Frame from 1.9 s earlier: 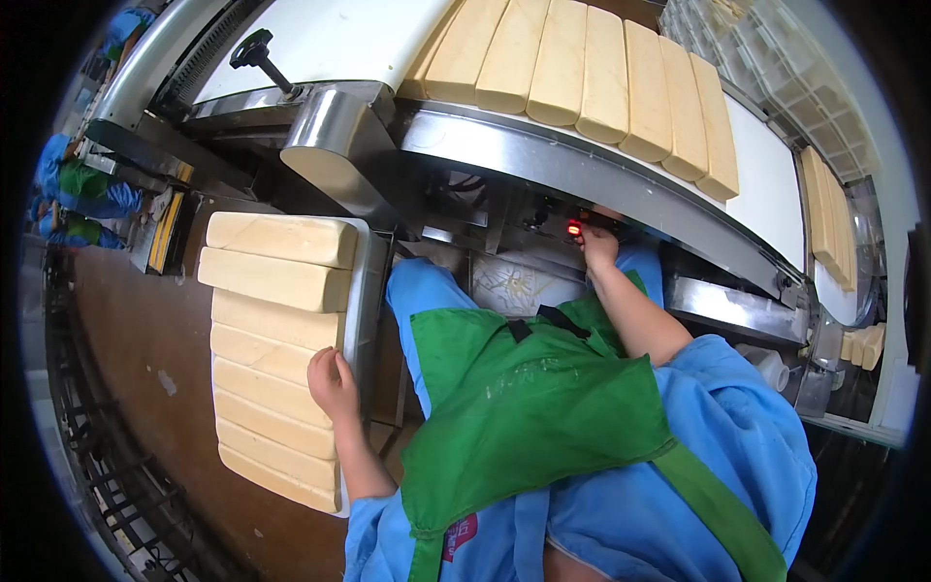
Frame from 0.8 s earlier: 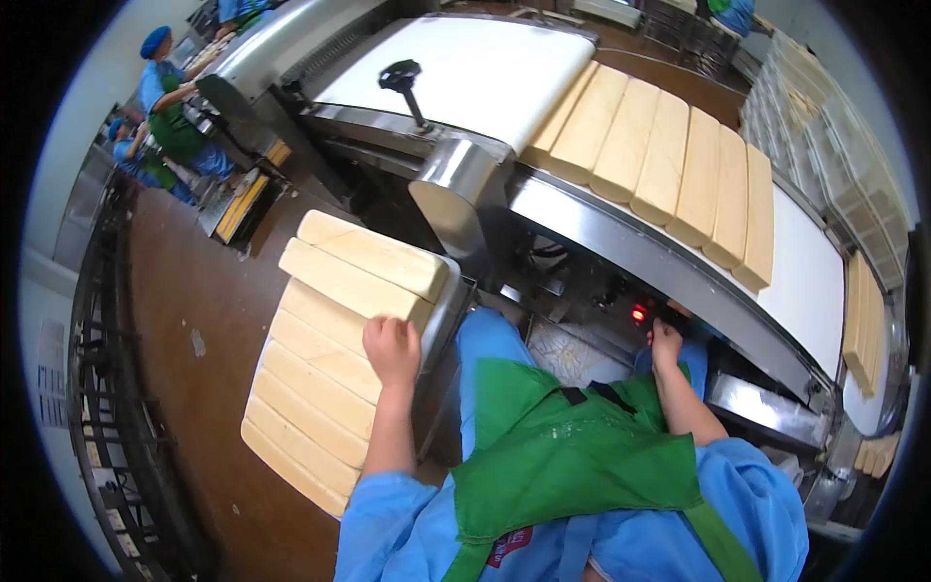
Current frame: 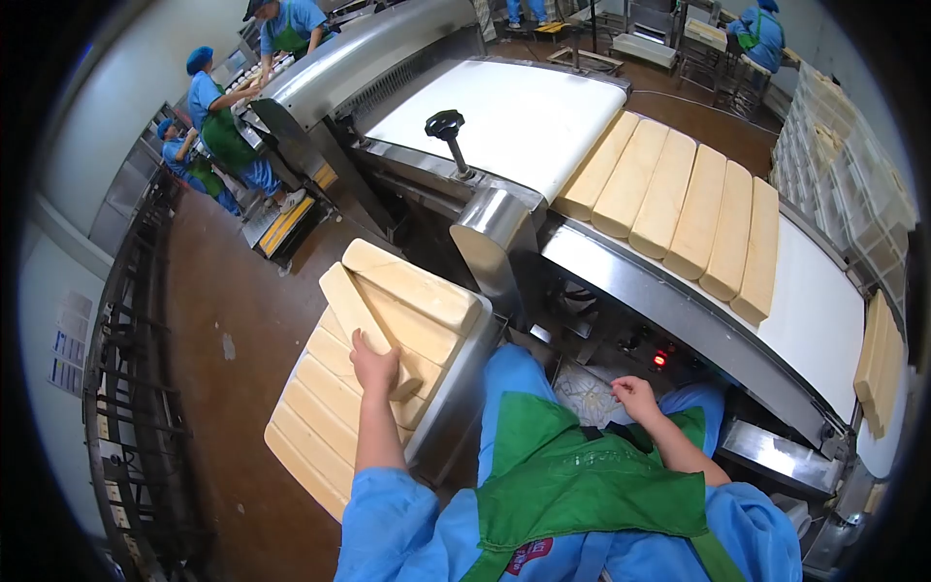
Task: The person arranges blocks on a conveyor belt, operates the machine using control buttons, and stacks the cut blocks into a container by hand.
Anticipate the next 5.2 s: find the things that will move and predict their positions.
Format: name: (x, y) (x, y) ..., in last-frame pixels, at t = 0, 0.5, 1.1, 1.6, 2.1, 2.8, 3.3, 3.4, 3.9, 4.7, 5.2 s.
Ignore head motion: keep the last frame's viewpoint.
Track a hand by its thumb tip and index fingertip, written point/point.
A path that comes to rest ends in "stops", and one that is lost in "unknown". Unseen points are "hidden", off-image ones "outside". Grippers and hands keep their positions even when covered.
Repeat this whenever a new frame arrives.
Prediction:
long pale yellow block: (367, 329) (557, 245) (790, 279) (625, 174) stops
long pale yellow block: (410, 284) (410, 284) (407, 287) (371, 315) (653, 297) (763, 261) (744, 252) (722, 235) (718, 233) (704, 215) (667, 196)
long pale yellow block: hidden hidden (872, 336) (872, 336) (870, 349) (829, 286) (829, 286) (829, 286) (829, 286) (829, 286) (730, 222)
long pale yellow block: hidden hidden (886, 360) (886, 360) (886, 360) (873, 350) (725, 225) stops
long pale yellow block: hidden hidden (889, 376) (889, 376) (889, 376) (889, 376) (881, 366) (875, 361) (755, 245) stops
long pale yellow block: hidden hidden hidden hidden hidden hidden (886, 389) (886, 389) (875, 374) (822, 306) (797, 279)
left hand: (393, 348)/(356, 328) (574, 420)/(543, 328) (454, 281)/(406, 276) (393, 348)/(379, 318) (661, 352)/(659, 290) (778, 301)/(777, 269) (771, 276)/(762, 252) (748, 247)/(749, 253) (762, 295)/(762, 251) (742, 305)/(755, 266) (711, 286)/(730, 250)
right hand: (612, 388)/(611, 385) (602, 433)/(618, 329) (780, 323)/(798, 297) (838, 311)/(850, 306) (851, 380)/(867, 372) (850, 378)/(864, 373) (856, 395)/(873, 387) (854, 385)/(867, 380) (871, 403)/(867, 402) (815, 334)/(829, 311) (774, 339)/(798, 296)

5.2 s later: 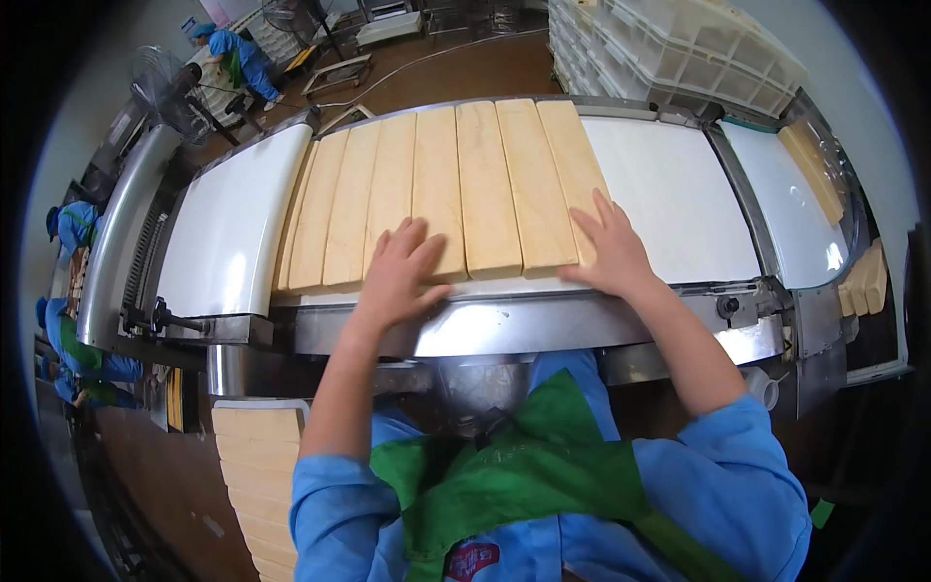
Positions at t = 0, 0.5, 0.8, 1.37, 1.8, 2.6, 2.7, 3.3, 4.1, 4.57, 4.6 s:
long pale yellow block: (438, 194) (412, 187) stops
long pale yellow block: (576, 183) (546, 174) stops
long pale yellow block: hidden outside outside outside outside outside (378, 445) (505, 213) (324, 336) stops
long pale yellow block: hidden (296, 580) (296, 580) (296, 580) (296, 580) (296, 580) (296, 580) outside (265, 569) (417, 262) (458, 230)
left hand: (445, 283)/(442, 232) (364, 374)/(355, 362) (295, 534)/(289, 533) (265, 571)/(260, 574) outside outside (327, 508)/(272, 488) (306, 556)/(299, 567) outside/(259, 575) (320, 482)/(294, 455) (315, 476)/(294, 453)
right hand: (571, 277)/(579, 208) (509, 321)/(501, 297) (440, 423)/(428, 418) (376, 483)/(364, 484) (395, 491)/(387, 488) (408, 526)/(367, 462) (453, 494)/(416, 419) (511, 248)/(530, 194) (365, 475)/(343, 458) (477, 337)/(491, 260) (505, 295)/(513, 238)

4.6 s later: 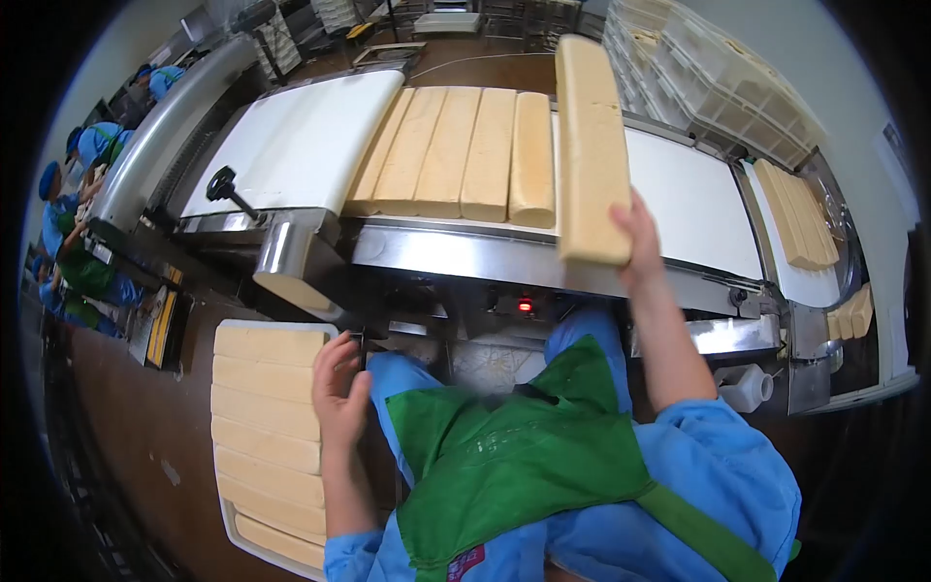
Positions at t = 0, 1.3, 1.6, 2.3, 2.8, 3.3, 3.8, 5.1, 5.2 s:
long pale yellow block: (592, 150) (383, 208) stops
long pale yellow block: (271, 508) (224, 435) (441, 158) (518, 152) (420, 207) stops
left hand: (366, 378)/(348, 347) (275, 471)/(233, 462) (337, 399)/(301, 360) (290, 473)/(273, 482) (282, 468)/(266, 474) stops
right hand: (607, 212)/(608, 180) (388, 439)/(350, 392) (503, 297)/(524, 214) (517, 194)/(537, 158) (469, 336)/(476, 341) (560, 298)/(547, 299) (559, 294)/(556, 300) (526, 294)/(518, 296) (518, 297)/(511, 301)

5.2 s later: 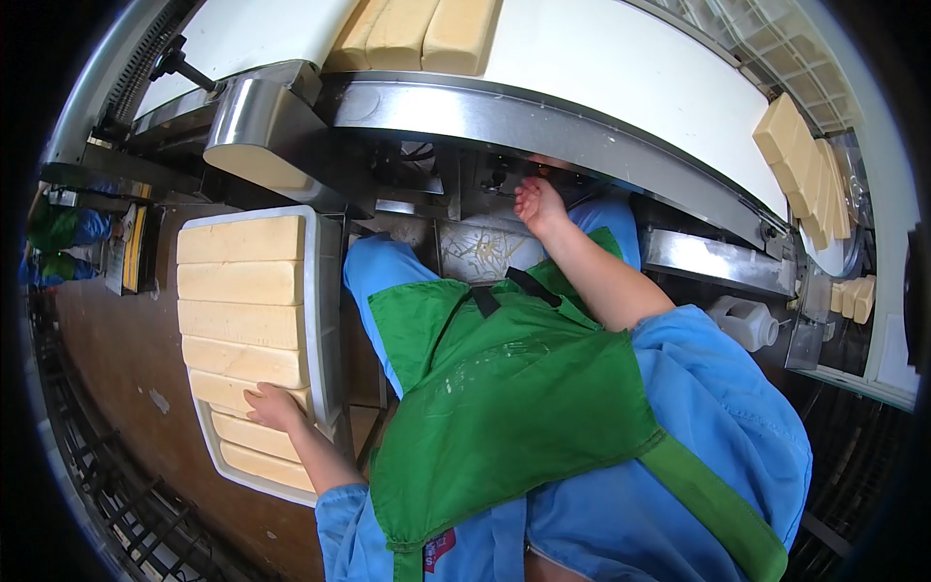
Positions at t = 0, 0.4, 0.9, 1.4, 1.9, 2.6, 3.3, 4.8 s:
long pale yellow block: (247, 393) (247, 395) (246, 394) (249, 413) (175, 328) (550, 9) outside outside
long pale yellow block: (777, 128) (777, 128) (777, 128) (777, 128) (777, 105) (775, 98) (631, 47) (604, 26)
long pale yellow block: hidden hidden (786, 143) (786, 143) (786, 143) (786, 143) (779, 111) (673, 45)
long pale yellow block: hidden hidden hidden (814, 193) (814, 193) (814, 193) (814, 193) (823, 162)
left hand: (258, 384)/(246, 392) (259, 384)/(246, 392) (258, 384)/(244, 393) (252, 417)/(242, 420) (229, 392)/(233, 340) (489, 1)/(531, 16) (527, 36)/(498, 9) (626, 104)/(631, 53)
right hand: (531, 177)/(523, 180) (502, 165)/(493, 165) (504, 164)/(497, 167) (660, 90)/(663, 84) (727, 108)/(743, 104) (725, 92)/(747, 101) (740, 105)/(766, 116) (788, 182)/(796, 191)

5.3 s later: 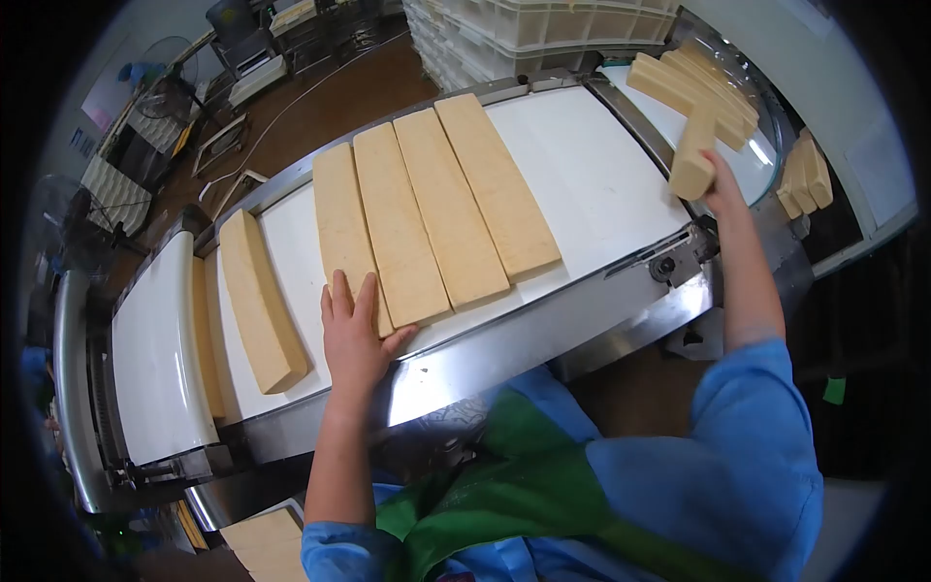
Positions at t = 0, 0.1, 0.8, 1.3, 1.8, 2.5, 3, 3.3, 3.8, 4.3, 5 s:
long pale yellow block: (262, 301) (262, 301) (218, 315) (189, 381) hidden hidden hidden hidden hidden hidden hidden
long pale yellow block: (345, 237) (345, 236) (269, 289) (225, 313) (225, 313) (225, 313) hidden hidden hidden hidden hidden
long pale yellow block: (400, 223) (400, 223) (400, 223) (208, 339) (196, 397) (196, 397) (196, 397) (196, 397) (196, 397) hidden hidden
long pale yellow block: (694, 150) (693, 149) (425, 211) (316, 257) (270, 301) stops
long pale yellow block: outside outside outside outside outside outside outside (205, 538) (385, 246) (305, 287) (309, 275)
long pale yellow block: (297, 578) (297, 578) (297, 578) (297, 578) (297, 578) (297, 578) (297, 578) (297, 578) (295, 577) (300, 579) (255, 452)
long pale yellow block: hidden hidden hidden hidden hidden hidden hidden hidden hidden (616, 196) (644, 155)
left hand: (406, 330)/(370, 277) (405, 329)/(369, 277) (307, 377)/(252, 334) (287, 393)/(259, 365) (296, 452)/(276, 442) outside outside outside/(242, 573) (306, 567)/outside (305, 577)/outside (273, 547)/(279, 504)
right hand: (695, 152)/(687, 159) (708, 158)/(688, 161) (440, 224)/(431, 179) (359, 342)/(338, 280) (345, 416)/(327, 397) (408, 526)/(401, 524) (388, 562)/(365, 553) outside/(286, 531) (427, 288)/(415, 235) (332, 333)/(332, 286) (645, 189)/(674, 165)

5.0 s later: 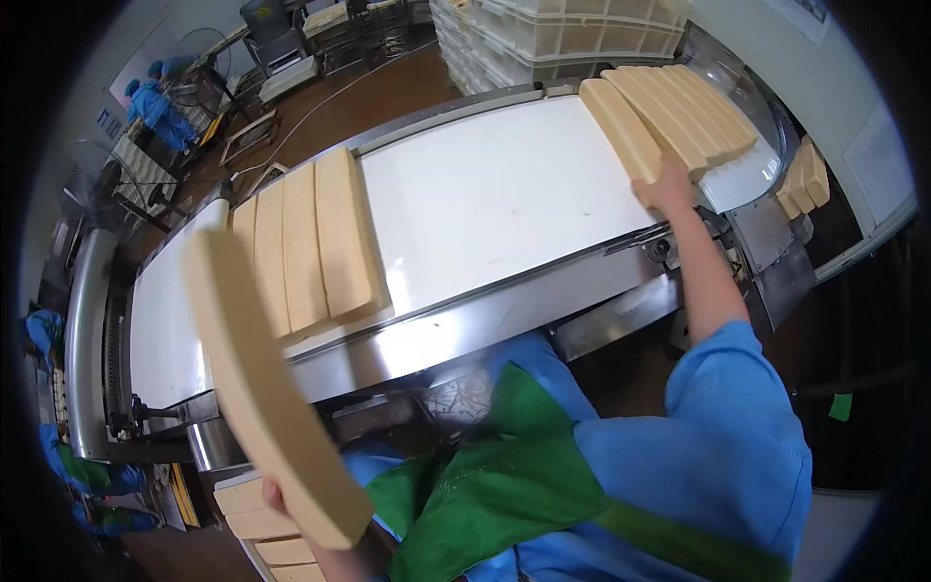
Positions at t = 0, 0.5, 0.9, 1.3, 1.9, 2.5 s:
long pale yellow block: (266, 386) (412, 201) (421, 190) (439, 182) (416, 186) (322, 227)
long pale yellow block: (628, 138) (529, 150) stops
long pale yellow block: (656, 122) (643, 121) (594, 146) stops
long pale yellow block: (675, 116) (675, 116) (675, 116) (650, 121) (547, 153) (455, 183)
left hand: (265, 479)/(281, 434) (427, 230)/(395, 205) (447, 242)/(418, 212) (465, 242)/(439, 211) (473, 276)/(447, 222) (381, 311)/(359, 259)
right hand: (641, 180)/(669, 160) (661, 156)/(680, 139) (651, 165)/(659, 160) (664, 164)/(675, 158) (555, 207)/(548, 159) (557, 149)/(567, 133)

